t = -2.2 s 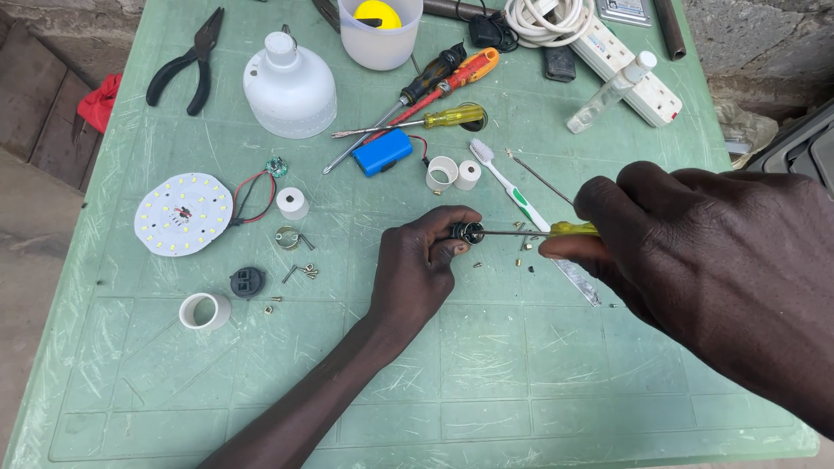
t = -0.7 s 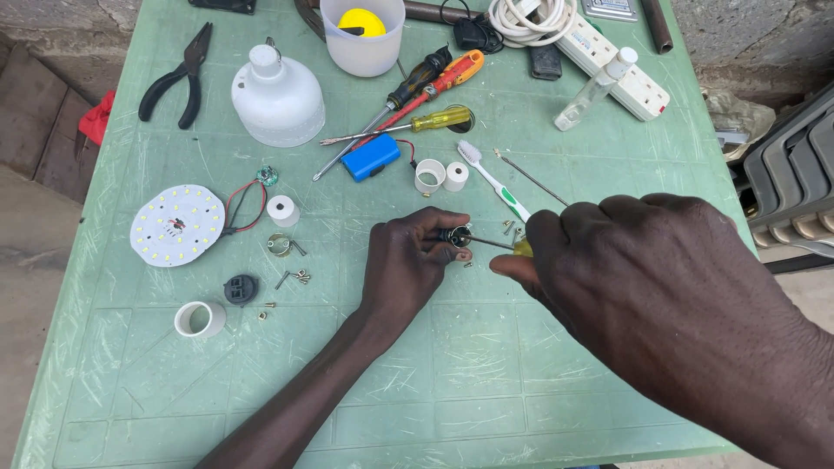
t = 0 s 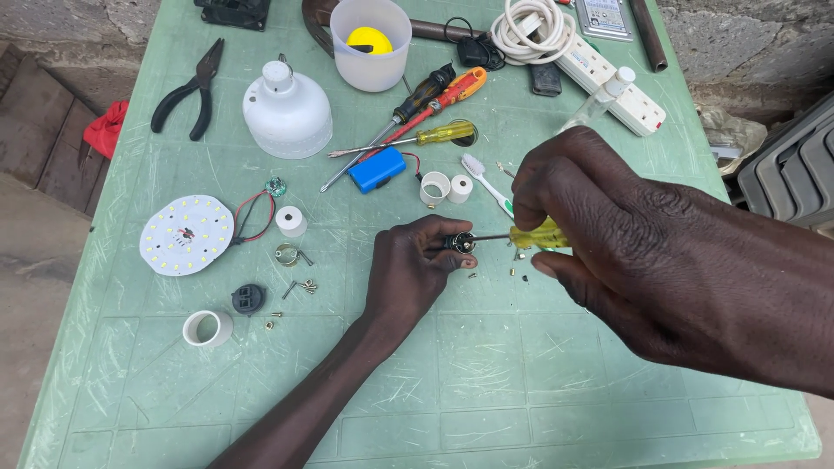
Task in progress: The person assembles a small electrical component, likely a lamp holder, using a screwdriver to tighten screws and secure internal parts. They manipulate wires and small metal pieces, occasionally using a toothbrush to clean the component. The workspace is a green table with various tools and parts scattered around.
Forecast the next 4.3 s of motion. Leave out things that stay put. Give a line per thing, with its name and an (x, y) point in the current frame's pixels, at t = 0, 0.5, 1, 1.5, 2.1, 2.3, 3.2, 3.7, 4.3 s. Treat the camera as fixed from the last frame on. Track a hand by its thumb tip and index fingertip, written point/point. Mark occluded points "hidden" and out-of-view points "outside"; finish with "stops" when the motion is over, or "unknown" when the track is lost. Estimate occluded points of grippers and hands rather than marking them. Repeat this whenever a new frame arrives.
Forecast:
small black and metal lamp holder: (460, 242) (458, 243) (463, 245) (467, 247) (468, 245) (471, 248) stops
long yellow-handled screwdriver: (521, 236) (498, 263) (517, 236) (528, 228) (545, 242) (551, 236) (576, 280) (572, 283) (572, 287)
right hand: (549, 267)/(535, 234) (472, 263)/(542, 288) (525, 256)/(533, 224) (496, 232)/(545, 195) (553, 265)/(591, 224) (568, 253)/(615, 217) (613, 303)/(642, 277) (610, 309)/(636, 283) (608, 315)/(631, 286)

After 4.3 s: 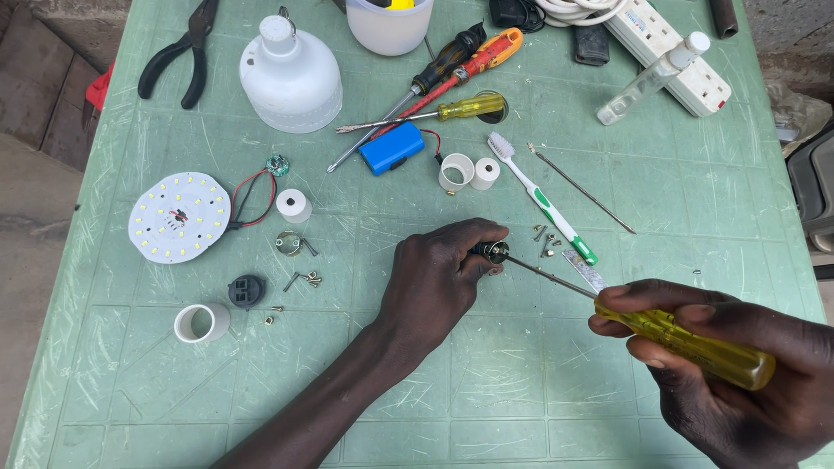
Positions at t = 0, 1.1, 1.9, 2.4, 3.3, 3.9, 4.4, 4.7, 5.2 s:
small black and metal lamp holder: (494, 251) (493, 246) (495, 247) (492, 243) (489, 233) (492, 236) (495, 240) (495, 235) (497, 242)
long yellow-handled screwdriver: (615, 310) (625, 303) (620, 292) (626, 263) (595, 197) (605, 218) (597, 258) (635, 234) (605, 252)
left hand: (487, 260)/(505, 234) (488, 257)/(504, 229) (495, 260)/(504, 229) (500, 258)/(504, 225) (512, 250)/(498, 216) (511, 253)/(503, 223) (511, 255)/(507, 224) (511, 252)/(505, 223) (506, 257)/(509, 228)
right hand: (657, 347)/(692, 319) (606, 320)/(659, 333) (647, 318)/(653, 295) (636, 281)/(655, 233) (636, 224)/(607, 128) (593, 208)/(685, 182) (588, 301)/(639, 253) (640, 280)/(700, 209) (593, 249)/(714, 229)

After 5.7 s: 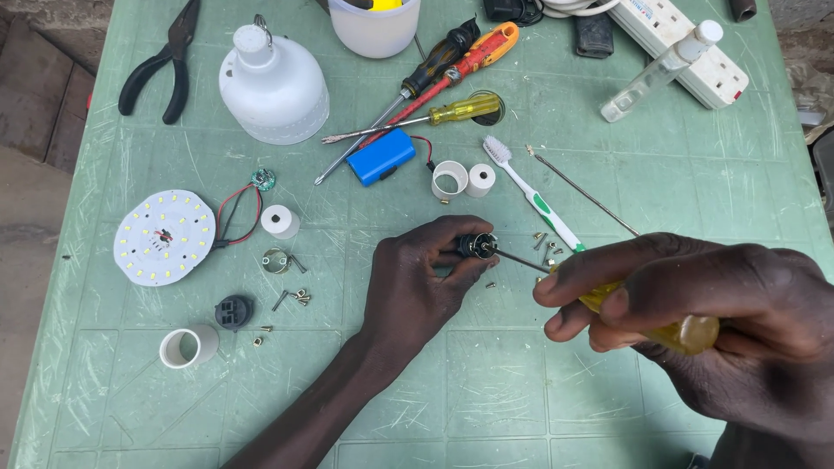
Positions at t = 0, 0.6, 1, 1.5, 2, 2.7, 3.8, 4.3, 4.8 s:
long yellow-handled screwdriver: (594, 294) (614, 263) (574, 267) (593, 275) (632, 217) (613, 248) (611, 258) (585, 298) (572, 273)
left hand: (495, 260)/(490, 229) (499, 261)/(492, 229) (495, 263)/(492, 231) (496, 260)/(492, 228) (503, 266)/(500, 232) (479, 261)/(503, 230) (468, 266)/(505, 239) (457, 268)/(506, 239) (467, 252)/(508, 233)
right hand: (611, 333)/(618, 315) (661, 318)/(662, 256) (558, 281)/(625, 251) (660, 304)/(628, 302) (661, 178)/(745, 162) (647, 261)/(717, 228) (632, 273)/(685, 231) (555, 305)/(586, 288) (549, 337)/(614, 275)

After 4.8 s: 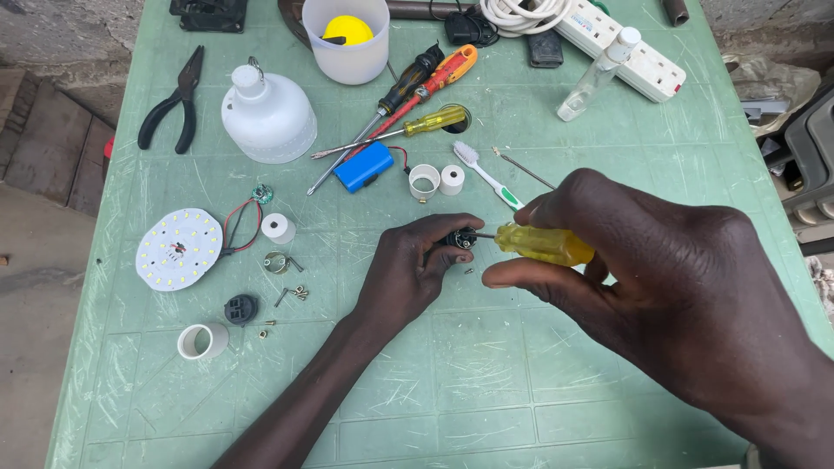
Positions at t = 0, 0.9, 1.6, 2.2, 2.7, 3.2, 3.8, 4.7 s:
small black and metal lamp holder: (461, 238) (462, 240) (466, 241) (463, 238) (467, 236) (460, 233) (460, 232) (447, 218)
long yellow-handled screwdriver: (512, 238) (548, 235) (504, 248) (508, 240) (557, 248) (529, 229) (517, 247) (574, 172)
left hand: (446, 247)/(480, 226) (439, 252)/(482, 230) (436, 254)/(485, 231) (438, 248)/(482, 227) (436, 249)/(486, 226) (428, 250)/(477, 223) (422, 250)/(473, 218) (474, 241)/(467, 208)
right hand: (498, 294)/(545, 236) (591, 219)/(576, 245) (548, 249)/(580, 266) (563, 228)/(589, 254) (551, 303)/(580, 234) (535, 220)/(610, 258) (539, 256)/(557, 246) (619, 140)/(628, 132)

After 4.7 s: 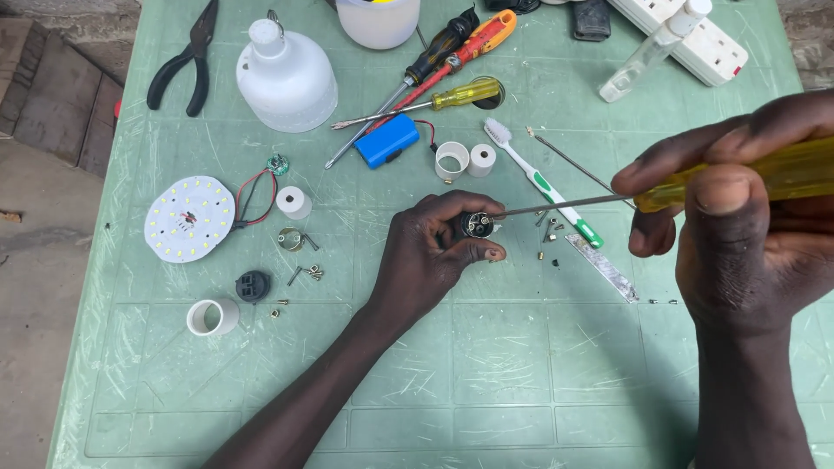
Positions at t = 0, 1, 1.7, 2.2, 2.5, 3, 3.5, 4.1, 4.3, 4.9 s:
small black and metal lamp holder: (477, 224) (485, 223) (487, 229) (483, 230) (484, 229) (485, 219) (480, 205) (492, 210) stops
long yellow-handled screwdriver: (652, 195) (605, 225) (588, 231) (580, 230) (580, 201) (780, 165) (625, 175) (627, 199) stops
left hand: (506, 252)/(501, 215) (484, 232)/(509, 207) (467, 250)/(505, 217) (463, 254)/(502, 218) (475, 247)/(503, 216) (496, 232)/(510, 205) (495, 215)/(496, 189) (487, 221)/(486, 192) (492, 227)/(484, 193) (488, 223)/(484, 200)
right hand: (726, 164)/(729, 151) (673, 234)/(657, 207) (630, 249)/(633, 205) (617, 208)/(626, 198) (604, 188)/(659, 163) outside (583, 169)/(595, 138) (578, 168)/(576, 148) (517, 214)/(516, 223) (518, 204)/(501, 223)

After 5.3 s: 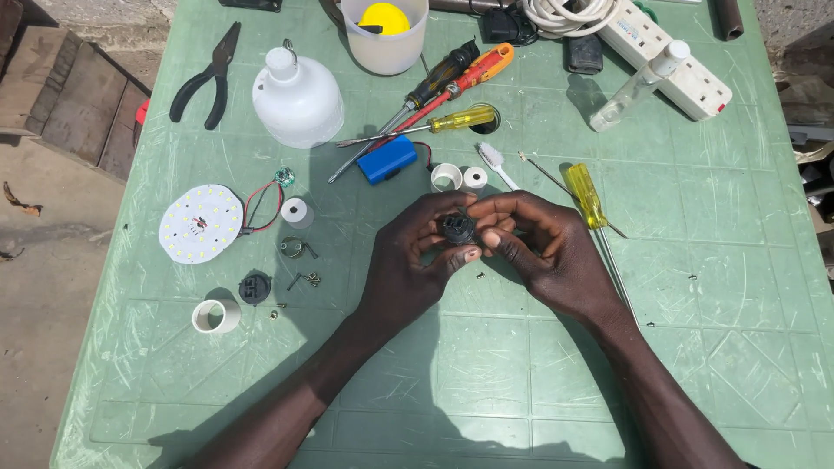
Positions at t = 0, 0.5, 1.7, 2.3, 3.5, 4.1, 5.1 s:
small black and metal lamp holder: (457, 229) (465, 232) (465, 230) (468, 241) (471, 244) (455, 214) (442, 210)
left hand: (477, 245)/(470, 198) (482, 258)/(457, 228) (475, 242)/(470, 202) (475, 256)/(484, 226) (473, 261)/(480, 232) (446, 215)/(451, 192) (423, 200)/(450, 206)
right hand: (488, 229)/(470, 211) (488, 249)/(477, 214) (485, 252)/(480, 217) (579, 169)/(600, 159) (558, 185)/(572, 170) stops

